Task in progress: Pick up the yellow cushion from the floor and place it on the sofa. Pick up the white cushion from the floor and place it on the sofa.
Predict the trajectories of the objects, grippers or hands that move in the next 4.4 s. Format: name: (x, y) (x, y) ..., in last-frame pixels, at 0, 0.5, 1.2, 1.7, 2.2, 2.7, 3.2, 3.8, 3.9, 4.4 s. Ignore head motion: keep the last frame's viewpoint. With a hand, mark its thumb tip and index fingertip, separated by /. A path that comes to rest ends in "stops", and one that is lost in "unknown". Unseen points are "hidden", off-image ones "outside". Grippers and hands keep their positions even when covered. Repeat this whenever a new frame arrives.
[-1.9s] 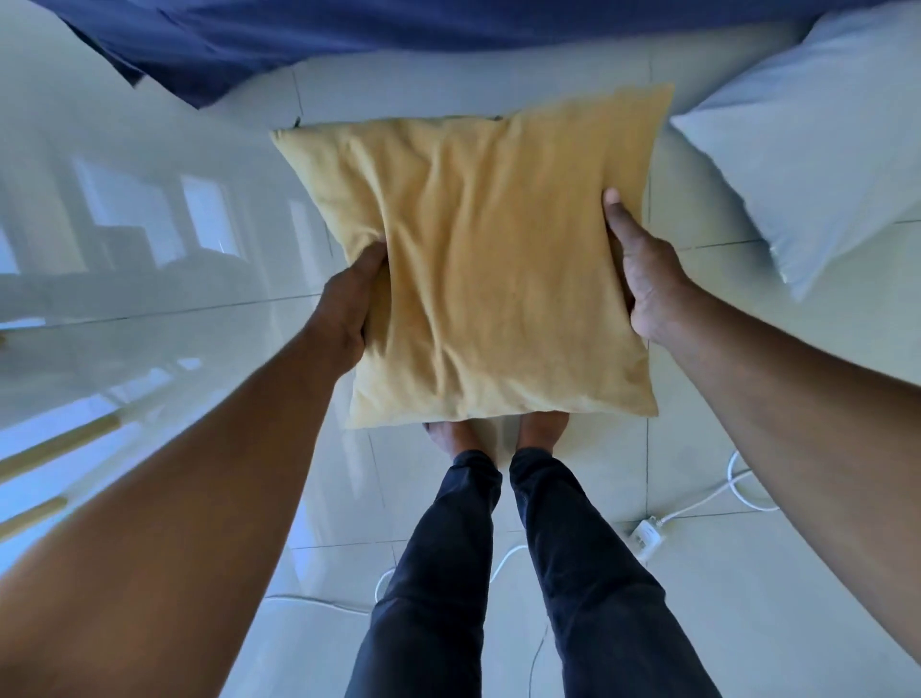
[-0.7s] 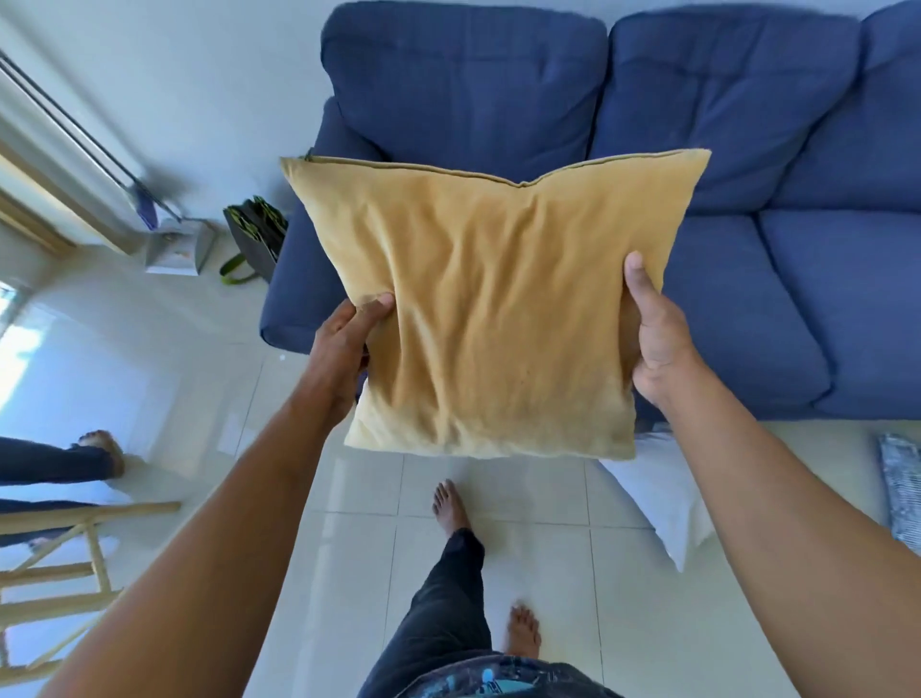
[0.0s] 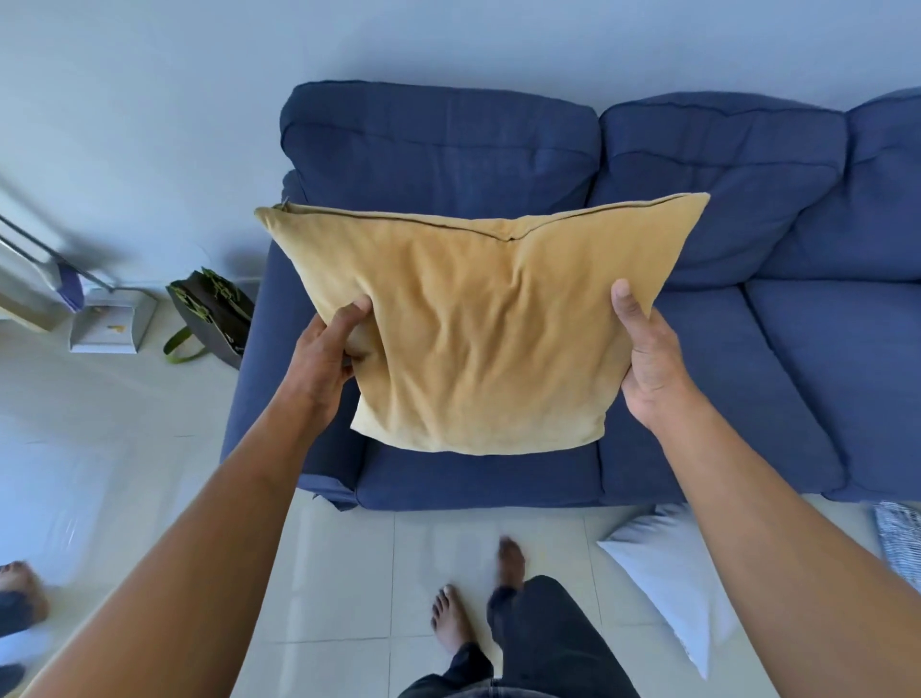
yellow cushion: (486, 328) (473, 269) (469, 270) (467, 260) (462, 267) stops
left hand: (368, 295)/(369, 290) (393, 205)/(390, 204) (407, 214)/(398, 219) (382, 158)/(375, 170) (383, 173)/(371, 195) (469, 217)/(449, 215) (579, 294)/(564, 268) (845, 499)/(841, 445) (874, 527)/(865, 472) (823, 553)/(801, 514)
right hand: (611, 279)/(603, 279) (557, 190)/(562, 199) (519, 203)/(532, 216) (546, 166)/(550, 174) (547, 166)/(553, 196) (579, 220)/(595, 226) (658, 328)/(699, 324) outside outside (896, 621)/(920, 636)

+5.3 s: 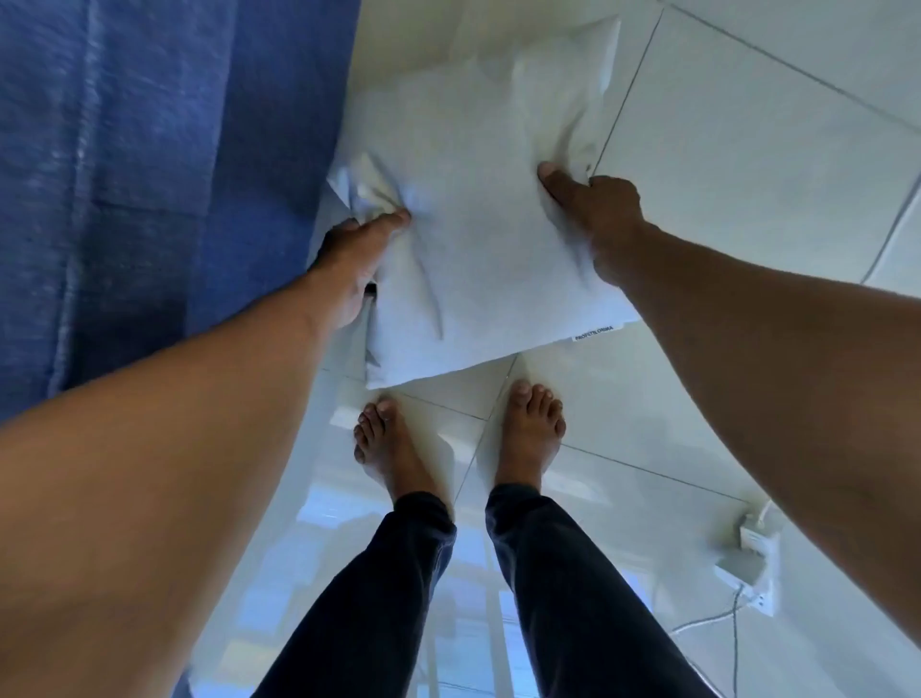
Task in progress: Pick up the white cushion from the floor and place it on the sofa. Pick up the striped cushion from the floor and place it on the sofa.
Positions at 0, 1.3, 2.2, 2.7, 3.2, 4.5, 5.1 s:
white cushion: (482, 213) hidden hidden hidden hidden outside outside

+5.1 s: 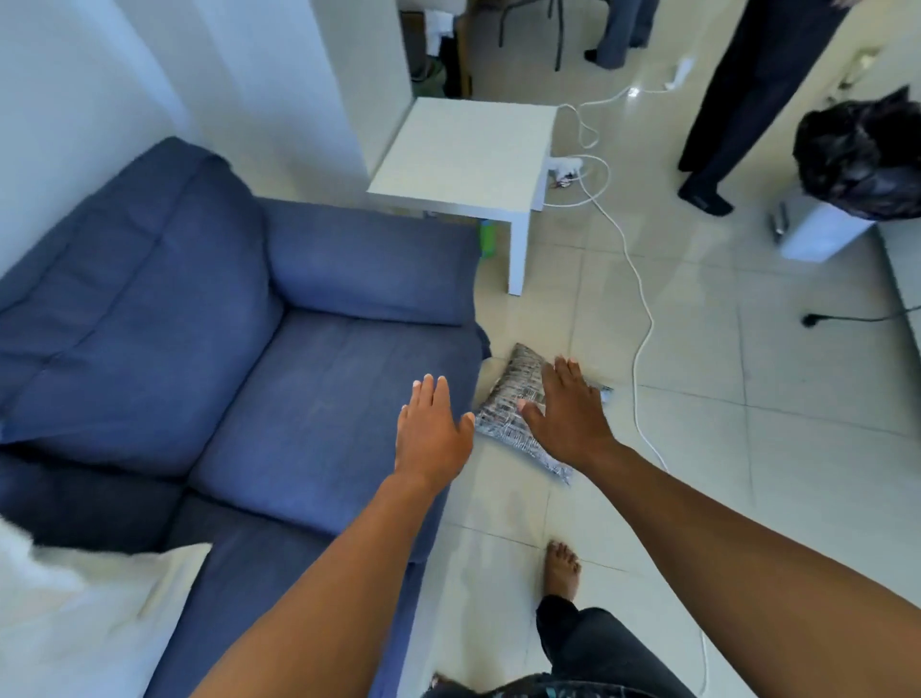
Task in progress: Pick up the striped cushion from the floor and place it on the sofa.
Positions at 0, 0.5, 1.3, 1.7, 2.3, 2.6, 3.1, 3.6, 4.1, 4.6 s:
black-and-white striped cushion: (524, 409) (524, 409) (524, 409) (549, 401) (577, 373) (585, 343) (517, 312) (343, 327) (256, 342) (222, 344)
left hand: (471, 408)/(440, 372) (544, 352)/(520, 324) (536, 369)/(522, 369) (531, 379)/(511, 382) (555, 352)/(534, 362) (552, 324)/(528, 333) (475, 327)/(466, 327) (303, 363)/(291, 369) (235, 390)/(223, 395) (207, 386)/(192, 403)
right hand: (529, 394)/(554, 358) (599, 347)/(623, 330) (574, 388)/(593, 384) (574, 396)/(584, 411) (607, 355)/(611, 363) (614, 309)/(625, 330) (548, 278)/(553, 278) (357, 285)/(356, 275) (274, 298)/(275, 289) (245, 294)/(254, 282)

